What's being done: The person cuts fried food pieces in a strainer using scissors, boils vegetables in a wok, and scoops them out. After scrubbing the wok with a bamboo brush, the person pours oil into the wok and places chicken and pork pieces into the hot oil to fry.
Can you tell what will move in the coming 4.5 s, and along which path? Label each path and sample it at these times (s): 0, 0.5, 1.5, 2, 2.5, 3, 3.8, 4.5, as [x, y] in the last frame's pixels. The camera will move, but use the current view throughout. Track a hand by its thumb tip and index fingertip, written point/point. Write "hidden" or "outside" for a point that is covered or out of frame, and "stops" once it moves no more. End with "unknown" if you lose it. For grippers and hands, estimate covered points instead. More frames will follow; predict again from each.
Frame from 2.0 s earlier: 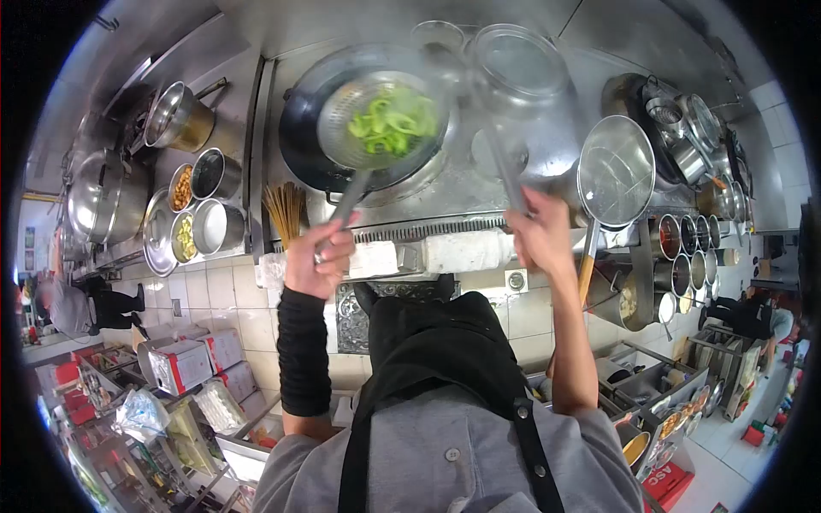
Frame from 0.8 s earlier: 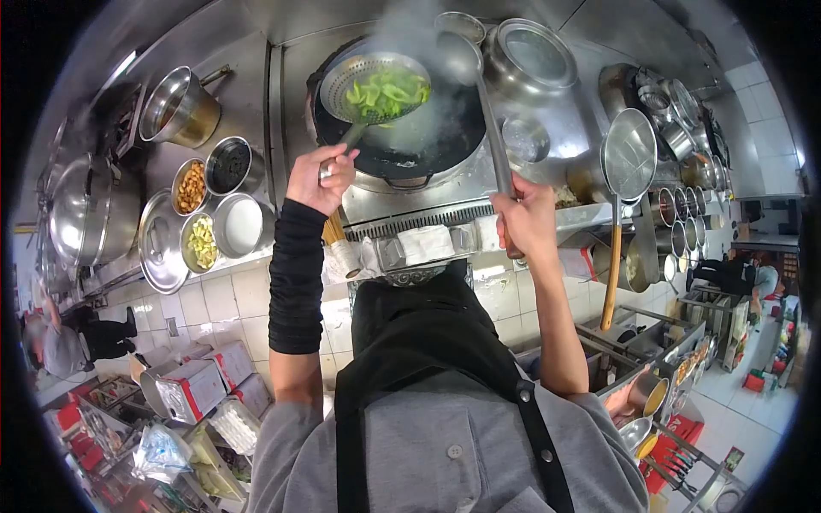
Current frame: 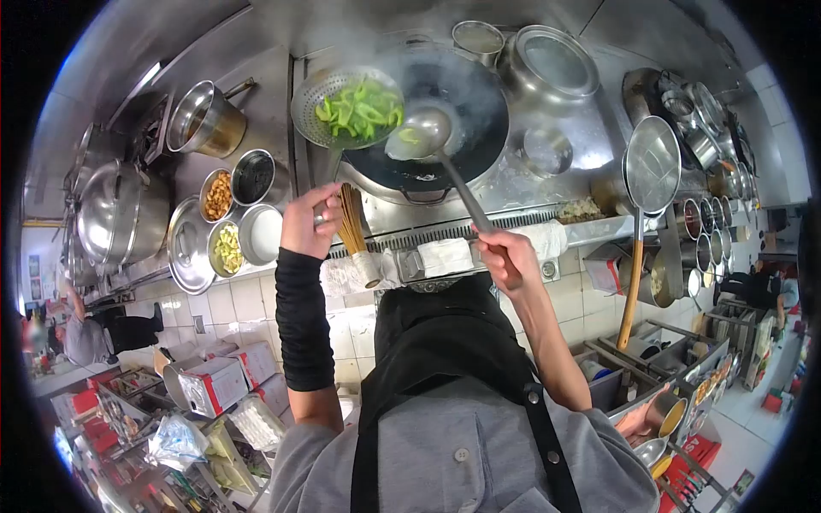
perforated steel skimmer: [346, 113] [471, 117] [572, 179] [571, 182] [560, 204] [562, 205] [601, 285] outside
long steel ladle: [454, 177] [561, 163] [638, 224] [599, 244] [606, 283] [626, 410] outside outside
green pepper slices: [359, 110] [488, 116] [605, 198] [592, 212] [575, 234] [571, 239] [596, 374] outside
left hand: [327, 186]/[336, 188] [427, 184]/[443, 187] [535, 207]/[540, 215] [537, 203]/[538, 208] [534, 222]/[526, 220] [534, 223]/[523, 219] [542, 293]/[542, 297] outside
right hand: [486, 231]/[477, 232] [570, 230]/[568, 230] [599, 287]/[611, 275] [550, 287]/[553, 284] [542, 335]/[553, 326] [555, 430]/[561, 417] outside outside

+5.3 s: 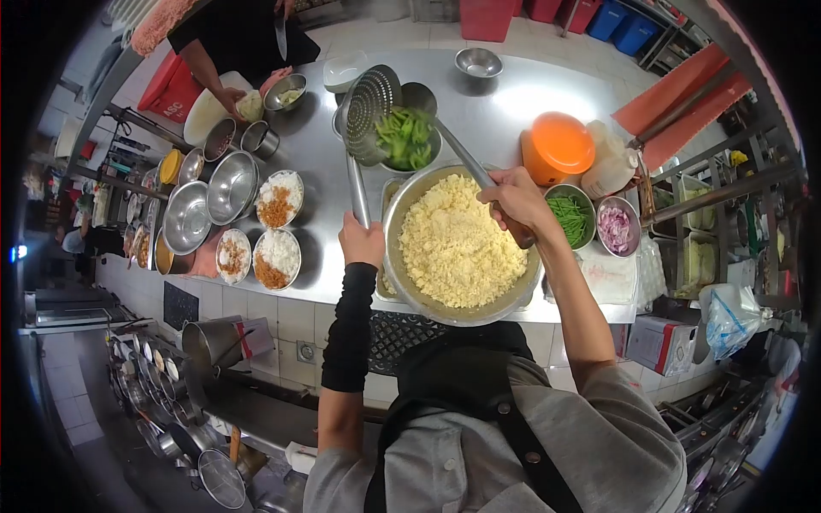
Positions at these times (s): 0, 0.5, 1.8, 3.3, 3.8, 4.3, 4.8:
perforated steel skimmer: [367, 123] [320, 128] [299, 502] stops
long steel ladle: [457, 149] [450, 132] outside outside outside outside outside
green pepper slices: [404, 136] [391, 154] hidden hidden hidden hidden hidden
left hand: [372, 225]/[358, 218] [358, 248]/[348, 237] [308, 481]/[310, 479] outside outside outside outside
right hand: [481, 195]/[483, 197] [486, 215]/[482, 197] [266, 511]/[264, 510] outside outside outside outside

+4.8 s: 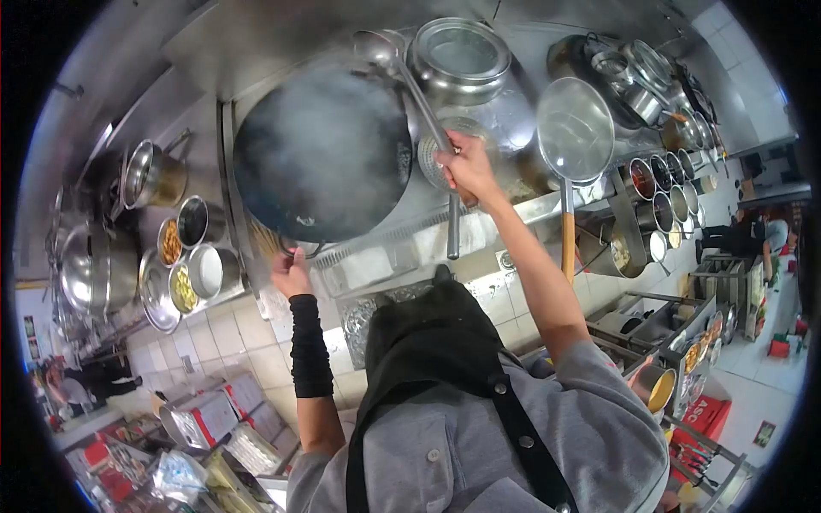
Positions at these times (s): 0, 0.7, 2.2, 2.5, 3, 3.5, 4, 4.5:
long steel ladle: [418, 100] [485, 78] [498, 64] [492, 87] [451, 145] [477, 195] [464, 205] [464, 205]
bamboo wok brush: [267, 244] [267, 244] [267, 244] [267, 244] [267, 244] [267, 244] [267, 244] [255, 264]
left hand: [300, 248]/[296, 253] [339, 220]/[341, 220] [416, 313]/[423, 321] [394, 324]/[402, 331] [356, 340]/[360, 321] [288, 357]/[292, 343] [287, 355]/[290, 355] [281, 373]/[286, 367]
right hand: [446, 154]/[442, 148] [496, 86]/[490, 88] [503, 84]/[505, 89] [509, 95]/[498, 100] [492, 181]/[474, 181] [472, 255]/[477, 235] [359, 279]/[363, 276] [275, 291]/[283, 269]

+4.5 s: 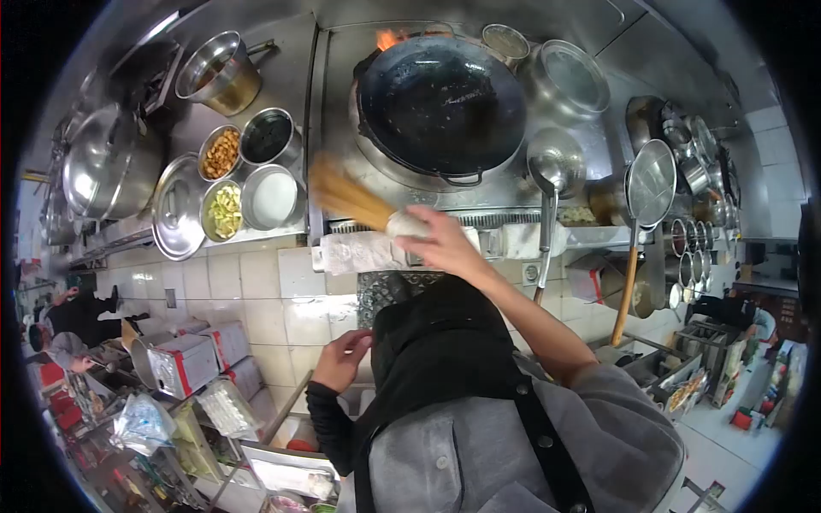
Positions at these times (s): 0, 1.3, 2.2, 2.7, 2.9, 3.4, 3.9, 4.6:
black wok: [441, 106] [441, 106] [445, 108] [432, 112] [439, 114] [466, 102] [490, 102] [457, 110]
bamboo wok brush: [366, 205] [417, 94] [559, 118] [541, 141] [509, 160] [501, 152] [508, 140] [479, 92]
left hand: [368, 339]/[369, 333] [399, 240]/[399, 233] [452, 179]/[449, 178] [424, 190]/[418, 191] [426, 195]/[422, 197] [445, 196]/[441, 196] [460, 192]/[455, 192] [457, 186]/[459, 185]
right hand: [401, 242]/[409, 221] [443, 118]/[444, 108] [574, 158]/[573, 143] [565, 177]/[569, 160] [537, 189]/[539, 173] [527, 196]/[519, 178] [534, 184]/[534, 166] [496, 127]/[498, 111]

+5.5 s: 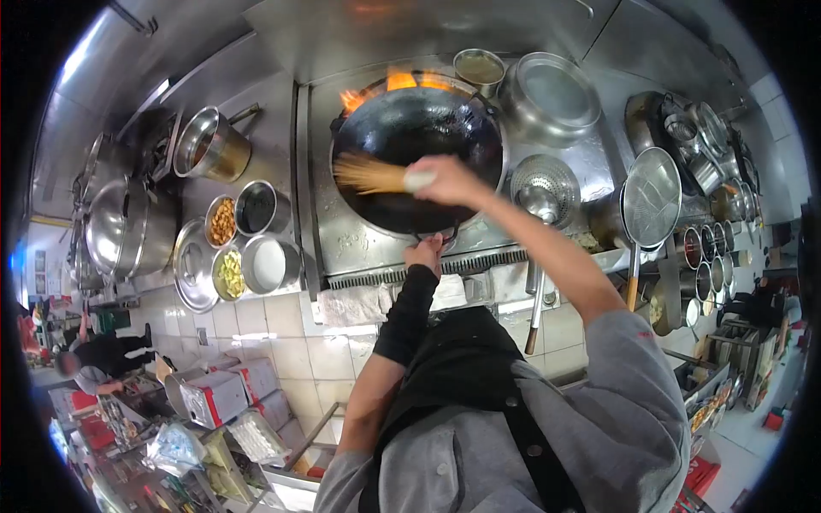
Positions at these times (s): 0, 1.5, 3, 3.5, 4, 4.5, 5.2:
black wok: [417, 159] [417, 150] [419, 139] stops
bamboo wok brush: [381, 177] [440, 133] [383, 188] [340, 231] [370, 269] [370, 269] hidden
left hand: [437, 232]/[433, 237] [442, 248]/[442, 236] [373, 375]/[382, 354] [305, 391]/[312, 372] [435, 417]/[461, 401] [617, 451]/[629, 445] [686, 381]/[687, 377]
right hand: [424, 189]/[415, 165] [443, 183]/[450, 164] [413, 216]/[417, 195] [359, 300]/[356, 274] [362, 345]/[359, 329] [552, 425]/[541, 429] [688, 411]/[674, 414]

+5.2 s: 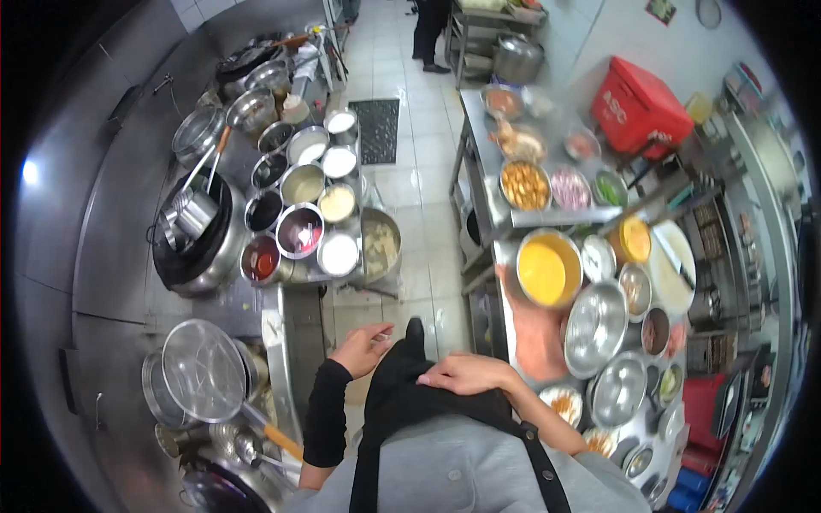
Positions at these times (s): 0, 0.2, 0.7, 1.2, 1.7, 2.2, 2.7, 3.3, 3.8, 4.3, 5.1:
wire strainer with wooden handle: hidden [264, 50] [264, 50] [264, 50] [264, 50] [264, 50] [258, 38] [250, 42] [252, 35] [248, 39] [253, 47]
folded white towel: hidden hidden [309, 51] [309, 51] [309, 51] [309, 51] [304, 52] [308, 20] outside outside outside
fried meat pieces: hidden hidden hidden hidden hidden hidden [260, 25] [252, 41] [263, 41] [258, 58] [258, 58]
left hand: [391, 343]/[392, 326] [428, 247]/[433, 236] [432, 154]/[434, 154] [398, 48]/[402, 53] [366, 36]/[366, 40] [325, 47]/[322, 53] [306, 52]/[296, 65] [304, 23]/[303, 29] outside outside outside
right hand: [422, 381]/[432, 388] [451, 293]/[442, 306] [451, 148]/[449, 157] [426, 59]/[425, 66] [431, 44]/[432, 49] [321, 19]/[315, 17] [297, 18]/[290, 17] [298, 8]/[291, 13] outside [304, 0]/[293, 4] [296, 22]/[286, 21]

